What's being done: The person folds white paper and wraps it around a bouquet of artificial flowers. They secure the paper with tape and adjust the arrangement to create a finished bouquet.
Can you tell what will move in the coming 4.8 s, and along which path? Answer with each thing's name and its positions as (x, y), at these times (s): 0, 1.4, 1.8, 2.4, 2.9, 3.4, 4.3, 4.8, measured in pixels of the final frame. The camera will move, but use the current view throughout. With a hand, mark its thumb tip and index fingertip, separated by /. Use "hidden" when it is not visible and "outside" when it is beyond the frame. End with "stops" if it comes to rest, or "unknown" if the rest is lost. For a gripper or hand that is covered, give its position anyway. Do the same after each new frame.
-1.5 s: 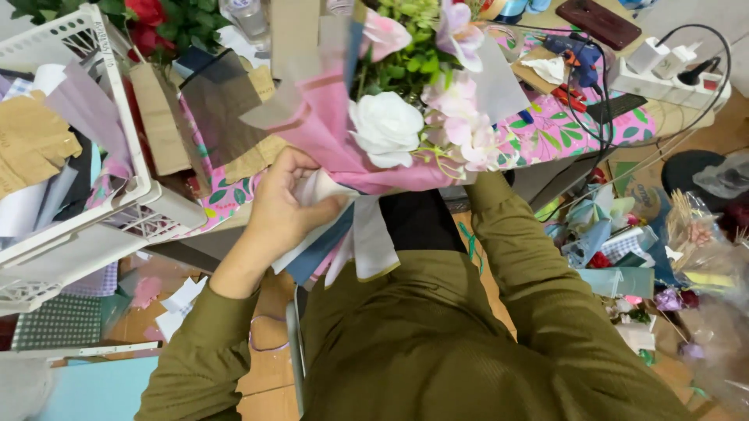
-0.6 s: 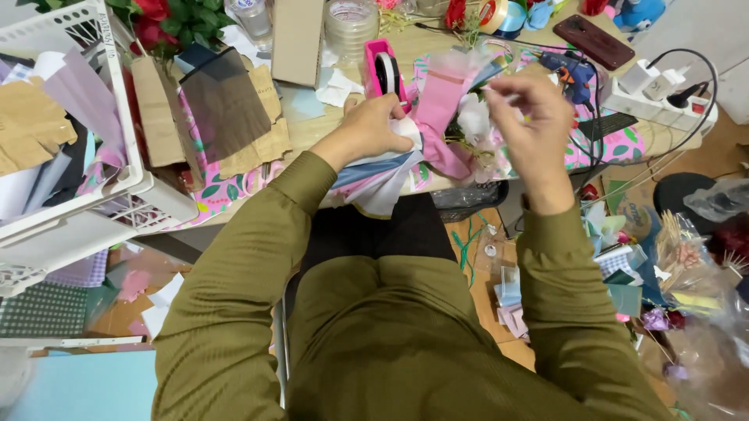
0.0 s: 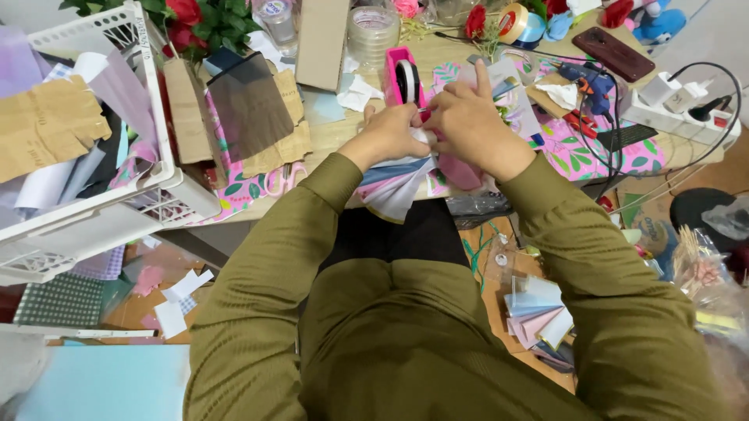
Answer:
wrapped artificial flower bouquet: (451, 158) (450, 151) (446, 147) (448, 153) (449, 136) (449, 140) (451, 141) (457, 138)
left hand: (427, 150)/(416, 131) (425, 159)/(405, 144) (425, 159)/(406, 145) (427, 159)/(409, 143) (428, 158)/(409, 143) (427, 158)/(409, 145) (428, 159)/(412, 143) (436, 156)/(424, 136)
right hand: (429, 143)/(429, 132) (410, 97)/(435, 111) (409, 103)/(431, 106) (425, 103)/(455, 111) (450, 158)/(452, 159) (445, 175)/(443, 181) (431, 174)/(438, 191) (444, 153)/(433, 173)

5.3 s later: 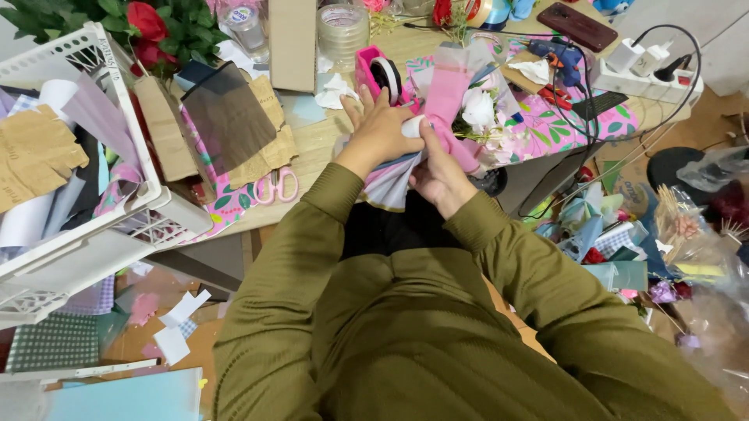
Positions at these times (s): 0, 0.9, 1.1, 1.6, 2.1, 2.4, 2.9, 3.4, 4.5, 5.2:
wrapped artificial flower bouquet: (442, 122) (448, 118) (451, 118) (462, 117) (466, 117) (466, 115) (469, 113) (477, 117) (477, 122) (477, 146)
left hand: (430, 143)/(418, 117) (416, 117)/(421, 118) (417, 116)/(423, 116) (416, 113)/(424, 89) (420, 114)/(433, 98) (421, 119)/(428, 99) (427, 108)/(431, 96) (424, 105)/(425, 96) (427, 106)/(421, 112) (421, 135)/(421, 136)
right hand: (421, 116)/(407, 145) (432, 117)/(426, 142) (436, 118)/(431, 140) (448, 121)/(444, 144) (455, 124)/(455, 142) (455, 123)/(457, 140) (459, 126)/(459, 141) (470, 131)/(470, 143) (469, 132)/(468, 140) (486, 158)/(459, 159)

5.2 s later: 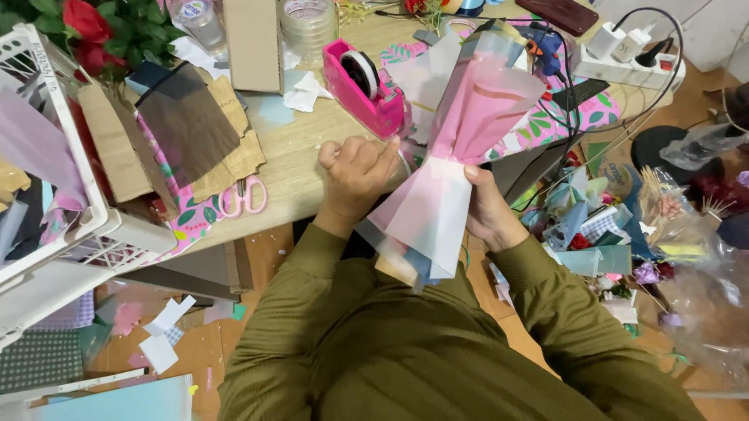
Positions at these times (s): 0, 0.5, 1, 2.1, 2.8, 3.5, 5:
wrapped artificial flower bouquet: (456, 150) (447, 167) (441, 175) (480, 163) (400, 135) (275, 93) (269, 100)
white wrapping paper sheet: (425, 76) (425, 76) (425, 76) (425, 76) (425, 76) (425, 76) (453, 120)
left hand: (394, 145)/(394, 147) (407, 182)/(403, 192) (398, 205)/(411, 190) (435, 214)/(418, 197) (394, 172)/(378, 134) (296, 123)/(269, 81) (279, 178)/(275, 174)
right hand: (466, 164)/(438, 164) (476, 186)/(443, 190) (459, 199)/(431, 179) (433, 223)/(464, 176) (421, 163)/(426, 147) (391, 152)/(395, 156) (505, 73)/(531, 68)

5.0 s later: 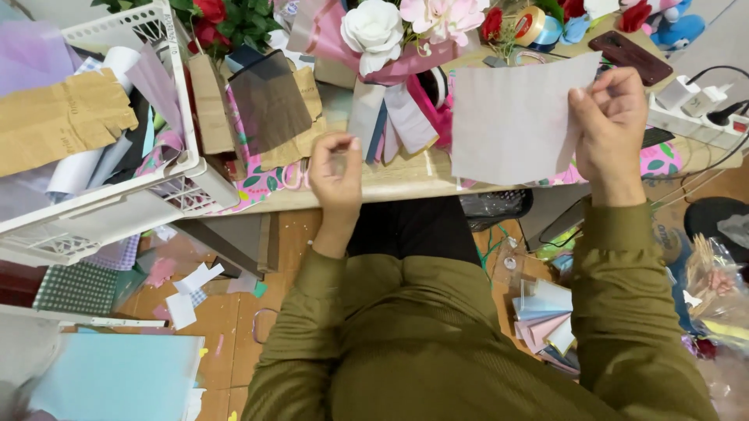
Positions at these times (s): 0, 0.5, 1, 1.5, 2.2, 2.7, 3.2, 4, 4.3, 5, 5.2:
white wrapping paper sheet: (517, 122) (462, 101) (466, 159) (446, 99) (454, 135) (449, 216) (455, 238) (444, 234) (441, 215) (460, 188) (445, 162)
left hand: (354, 143)/(352, 139) (403, 146)/(381, 147) (414, 149)/(389, 159) (400, 104)/(395, 74) (398, 133)/(408, 130) (416, 205)/(428, 198) (416, 218)/(430, 209) (416, 176)/(424, 177) (451, 175)/(460, 169) (440, 167)/(434, 138) (416, 130)/(412, 122)
right hand: (573, 89)/(598, 87) (515, 76)/(514, 74) (514, 134)/(511, 110) (486, 83)/(487, 60) (500, 102)/(502, 104) (473, 212)/(472, 210) (478, 233)/(463, 217) (469, 206)/(458, 211) (459, 190)/(448, 175) (440, 152)/(434, 139) (424, 128)/(416, 97)

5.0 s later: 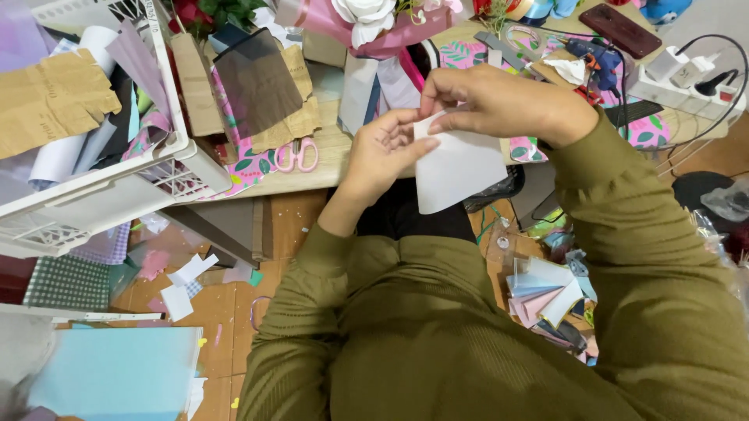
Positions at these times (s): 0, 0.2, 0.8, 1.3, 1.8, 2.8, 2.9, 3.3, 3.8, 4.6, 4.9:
wrapped artificial flower bouquet: (386, 37) (386, 37) (386, 37) (386, 37) (386, 37) (386, 37) (386, 37) (386, 37) (386, 37) (389, 10) (390, 11)
white wrapping paper sheet: (456, 161) (440, 136) (445, 188) (442, 168) (442, 145) (446, 128) (447, 129) (446, 118) (423, 87) (419, 91) (424, 93)
left hand: (435, 144)/(428, 115) (409, 107)/(405, 99) (420, 173)/(414, 162) (420, 155)/(411, 137) (412, 134)/(400, 104) (414, 119)/(397, 89) (416, 119)/(398, 88) (415, 107)/(395, 76) (365, 71)/(339, 51) (400, 75)/(371, 32) (392, 75)/(335, 25)
right hand: (434, 128)/(428, 115) (418, 103)/(408, 72) (452, 168)/(448, 149) (449, 156)/(445, 137) (442, 127)/(439, 97) (458, 102)/(457, 51) (454, 110)/(453, 39) (442, 101)/(438, 67) (412, 65)/(427, 33) (410, 73)/(417, 29) (418, 74)/(433, 50)

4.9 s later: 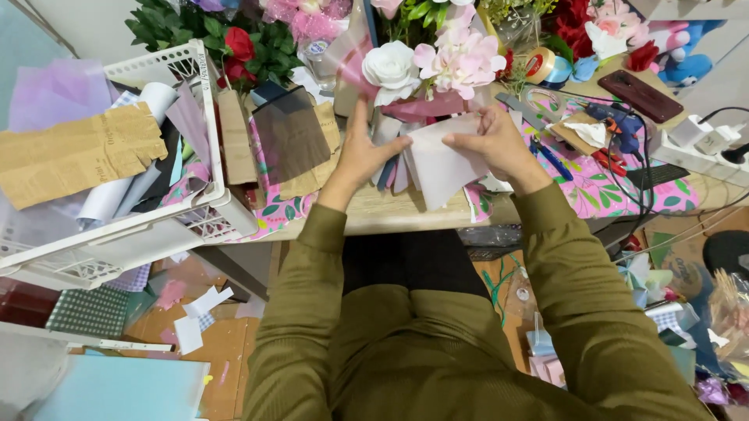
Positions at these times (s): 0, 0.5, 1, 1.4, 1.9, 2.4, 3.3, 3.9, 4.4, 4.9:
wrapped artificial flower bouquet: (415, 91) (409, 97) (409, 97) (409, 97) (409, 97) (409, 97) (439, 128) (432, 142) (426, 155) (418, 169)
white wrapping paper sheet: (445, 158) (450, 199) (450, 210) (466, 207) (464, 184) (473, 182) (460, 201) (454, 221) (450, 229) (440, 247)
left hand: (414, 141)/(364, 94) (446, 188)/(407, 156) (437, 184)/(422, 153) (447, 188)/(450, 171) (452, 170)/(455, 164) (451, 166)/(435, 144) (424, 180)/(409, 132) (421, 190)/(403, 143) (419, 203)/(404, 155) (412, 225)/(405, 172)
right hand: (439, 141)/(454, 120) (450, 176)/(480, 164) (446, 192)/(449, 165) (468, 191)/(472, 165) (476, 167)/(477, 160) (468, 158)/(468, 150) (437, 170)/(440, 148) (462, 194)/(468, 188) (443, 181)/(447, 164) (438, 193)/(441, 168)

